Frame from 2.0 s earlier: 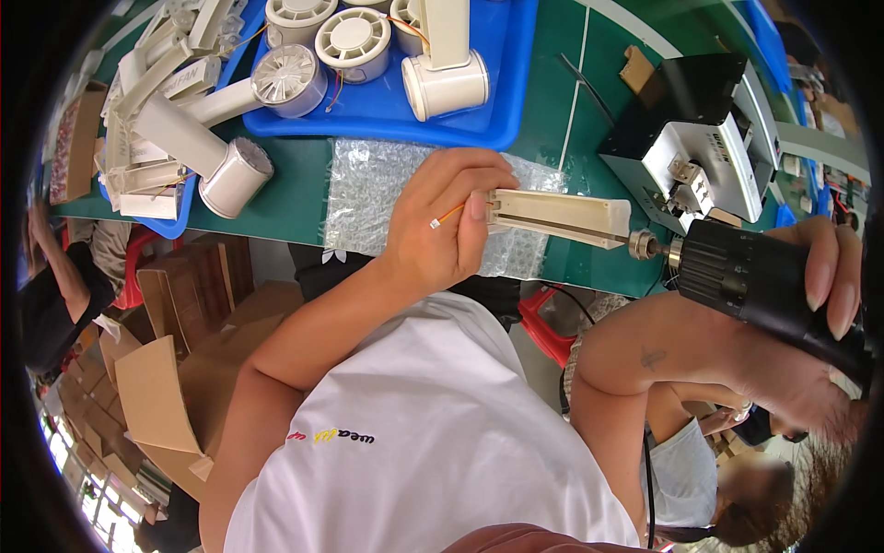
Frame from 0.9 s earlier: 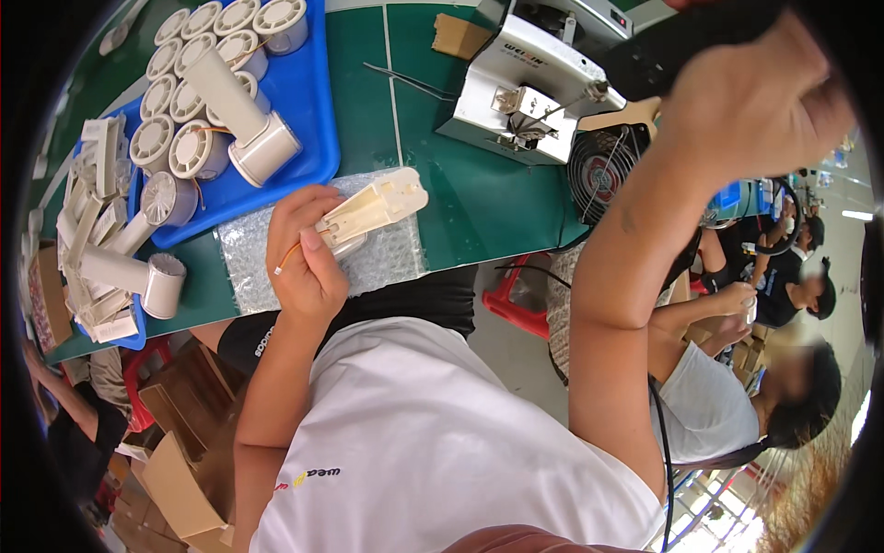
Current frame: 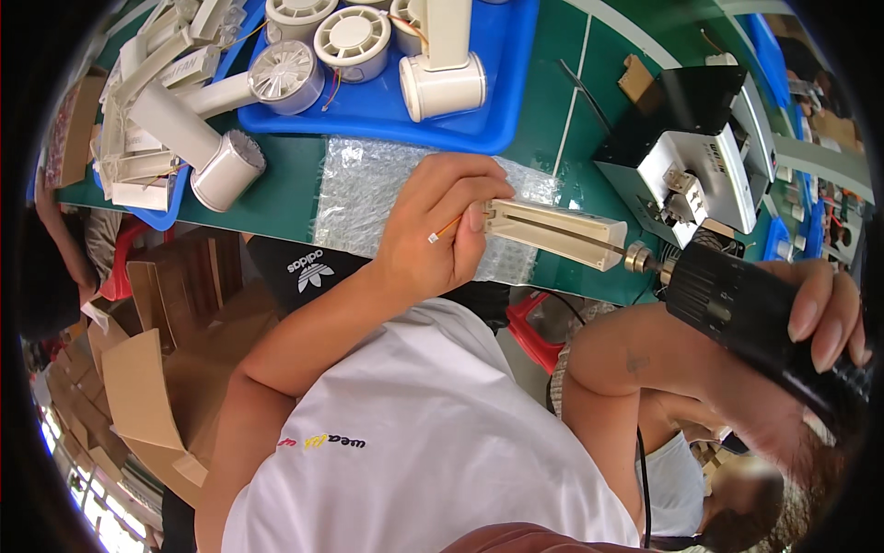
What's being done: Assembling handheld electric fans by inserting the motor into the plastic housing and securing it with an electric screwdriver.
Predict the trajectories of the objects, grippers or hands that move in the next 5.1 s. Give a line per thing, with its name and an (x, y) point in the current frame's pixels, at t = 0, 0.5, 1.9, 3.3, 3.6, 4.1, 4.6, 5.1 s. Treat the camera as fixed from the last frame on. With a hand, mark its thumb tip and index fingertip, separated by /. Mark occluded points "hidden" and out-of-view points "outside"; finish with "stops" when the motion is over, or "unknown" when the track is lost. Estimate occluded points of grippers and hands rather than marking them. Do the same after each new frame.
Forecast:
black electric screwdriver: (757, 325) (758, 326) (831, 274) stops
white fan head with handle: (525, 225) (523, 225) outside hidden hidden hidden hidden hidden
round white fan motor head: hidden hidden outside (357, 219) (440, 257) (458, 225) (460, 253) (455, 251)
white plastic handle housing: hidden hidden hidden (560, 120) (599, 161) (582, 193) (546, 233) (534, 253)
left hand: (479, 201)/(500, 192) (482, 204)/(503, 193) outside (370, 207)/(370, 165) (462, 259)/(474, 221) (482, 253)/(476, 182) (466, 282)/(480, 194) (477, 289)/(479, 214)

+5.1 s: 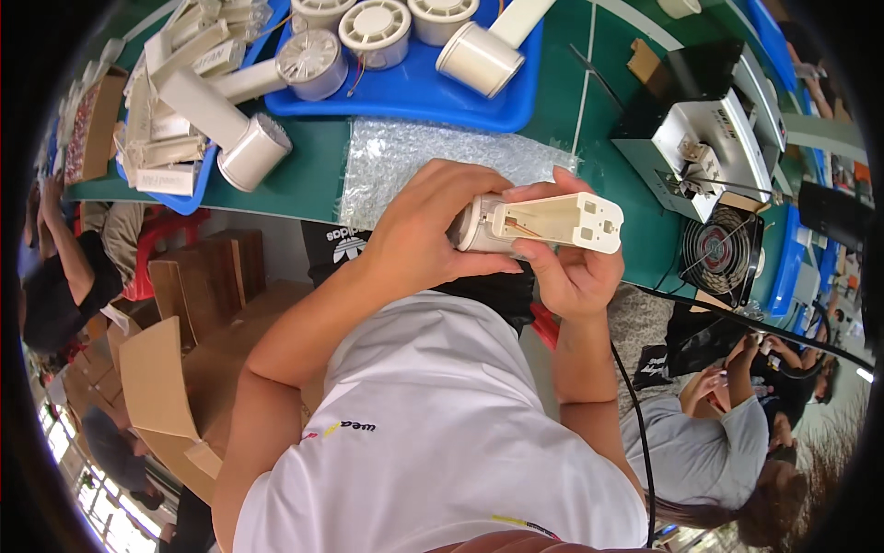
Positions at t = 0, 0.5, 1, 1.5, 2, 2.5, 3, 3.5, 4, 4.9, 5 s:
black electric screwdriver: (836, 214) (836, 214) (836, 214) (836, 214) (836, 214) (836, 214) (836, 214) (836, 214) (851, 301) (797, 223) (792, 218)
round white fan motor head: (481, 225) (486, 228) (487, 229) (493, 233) (494, 233) (496, 230) (498, 225) (475, 214) (505, 201) stops
white plastic handle housing: (559, 221) (547, 209) (549, 224) (560, 221) (556, 227) (558, 225) (559, 249) (553, 224) (568, 187) (583, 198) (580, 194)
left hand: (504, 265)/(502, 187) (508, 262)/(505, 187) (510, 263)/(504, 188) (513, 262)/(511, 190) (515, 265)/(513, 191) (510, 265)/(513, 193) (504, 265)/(511, 237) (478, 181)/(475, 184) (503, 165)/(492, 172) stops
right hand: (512, 240)/(545, 179) (508, 238)/(526, 172) (515, 240)/(536, 196) (518, 237)/(538, 188) (516, 240)/(538, 190) (512, 233)/(524, 198) (505, 284)/(547, 212) (568, 253)/(608, 216) unknown

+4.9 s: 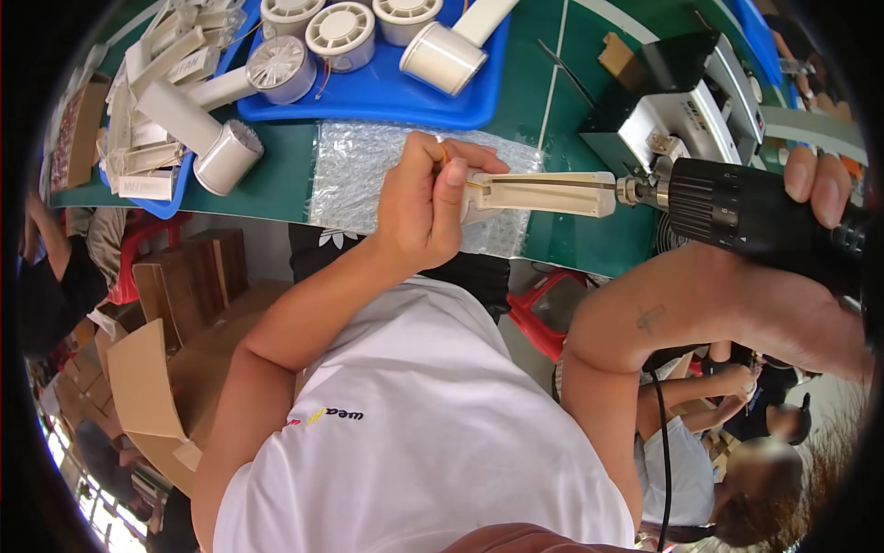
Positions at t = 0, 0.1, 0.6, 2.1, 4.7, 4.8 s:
black electric screwdriver: (767, 218) (765, 216) (772, 226) (768, 232) (789, 286) (787, 275)
white plastic handle housing: (547, 194) (543, 189) (545, 187) (542, 188) (525, 185) (528, 185)

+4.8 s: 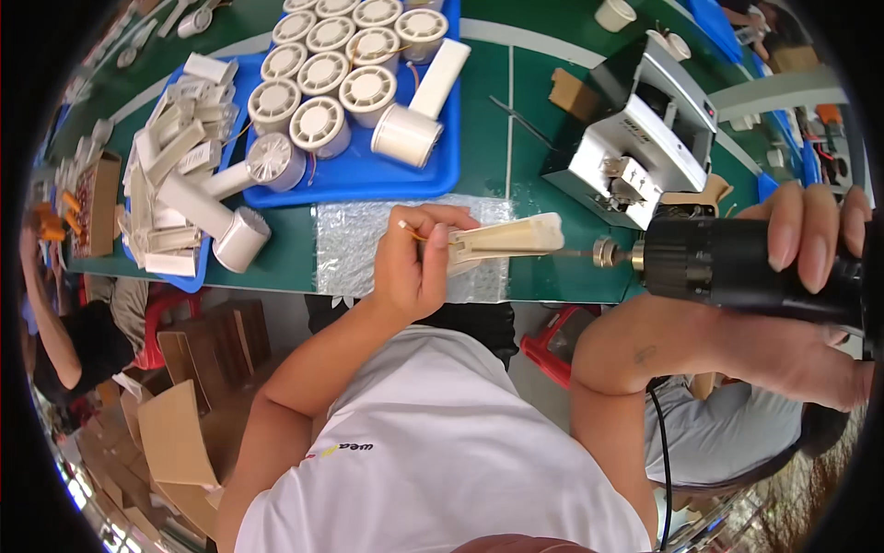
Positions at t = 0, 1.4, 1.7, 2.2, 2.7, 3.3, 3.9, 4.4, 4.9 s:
black electric screwdriver: (753, 265) (776, 292) (779, 171) (760, 312) (707, 264) (745, 297) (833, 223) (815, 193) (815, 193)
round white fan motor head: (449, 254) (444, 252) (445, 256) (455, 256) (454, 258) (448, 264) outside outside outside
white plastic handle housing: (508, 238) (496, 234) (488, 235) (520, 253) (523, 251) (520, 255) outside outside outside
round white fan motor head: (615, 14) (615, 14) (615, 14) (615, 14) (615, 14) (615, 14) (615, 14) outside (250, 230)
left hand: (436, 228)/(430, 232) (433, 225)/(428, 229) (431, 226)/(434, 218) (453, 230)/(473, 229) (457, 230)/(474, 230) (476, 284)/(477, 236) outside outside (314, 194)/(274, 161)

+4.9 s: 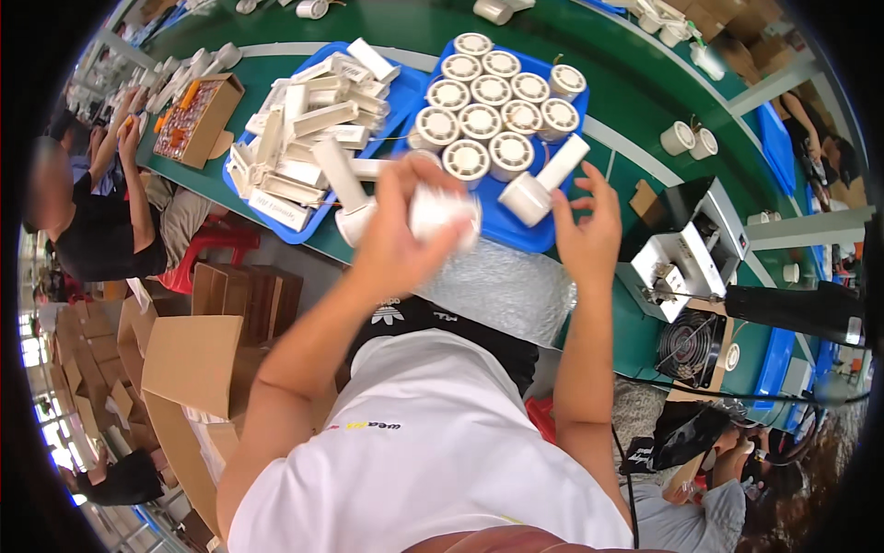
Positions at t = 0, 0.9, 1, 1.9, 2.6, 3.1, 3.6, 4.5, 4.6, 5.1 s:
round white fan motor head: (445, 218) (433, 284) (437, 283) (493, 287) (485, 291) (478, 287) (461, 282) (467, 296) (469, 297) (509, 279)
white plastic handle housing: hidden (333, 116) (343, 111) (559, 268) (519, 287) (488, 293) (467, 265) (546, 272) (549, 273) (555, 266)
left hand: (470, 213)/(449, 175) (466, 283)/(460, 271) (466, 279)/(462, 270) (512, 306)/(508, 256) (502, 313)/(506, 260) (511, 301)/(505, 264) (471, 292)/(483, 261) (500, 289)/(499, 284) (501, 285)/(497, 282) (512, 256)/(512, 256)
right hand: (557, 199)/(582, 170) (337, 132)/(332, 105) (337, 119)/(342, 88) (558, 285)/(572, 233) (500, 299)/(508, 258) (497, 301)/(492, 266) (476, 296)/(484, 259) (513, 291)/(528, 262) (514, 289)/(530, 260) (747, 280)/(803, 331)

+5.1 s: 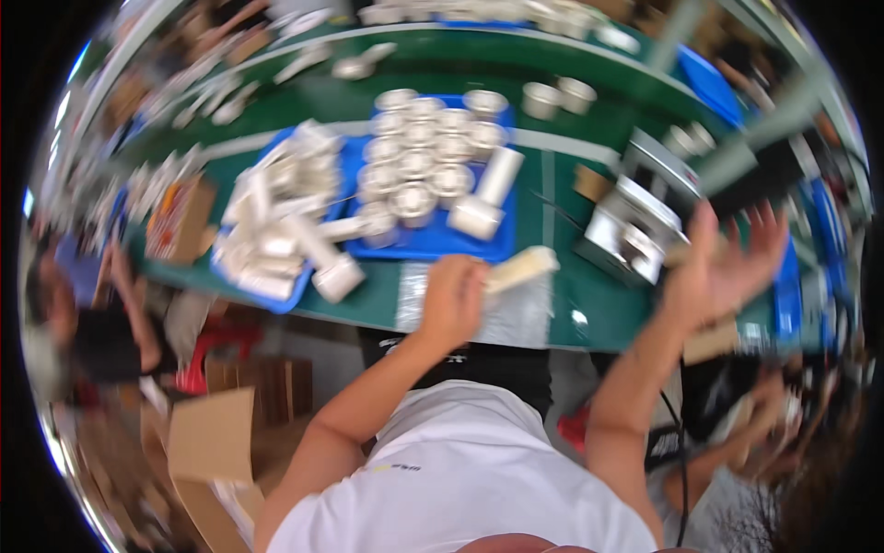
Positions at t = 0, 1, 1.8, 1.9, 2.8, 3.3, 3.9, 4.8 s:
black electric screwdriver: (760, 177) (707, 265) (654, 223) (670, 231) (737, 216) (722, 205) (615, 244) (716, 183)
round white fan motor head: (472, 288) (473, 292) (481, 294) (493, 295) (485, 297) (473, 295) (473, 298) (480, 297)
white plastic handle housing: (521, 270) (514, 278) (530, 280) (538, 280) (517, 284) (511, 282) (523, 290) (508, 280)
left hand: (478, 272)/(479, 273) (469, 271)/(471, 273) (479, 279)/(487, 278) (496, 278)/(495, 279) (474, 274)/(478, 277) (468, 274)/(472, 270) (472, 279)/(473, 281) (466, 275)/(467, 274)
right hand: (696, 198)/(779, 215) (759, 165)/(712, 130) (732, 263)/(661, 178) (738, 269)/(675, 183) (790, 184)/(774, 164) (778, 161)/(774, 146) (740, 192)/(639, 138) (756, 131)/(758, 117)

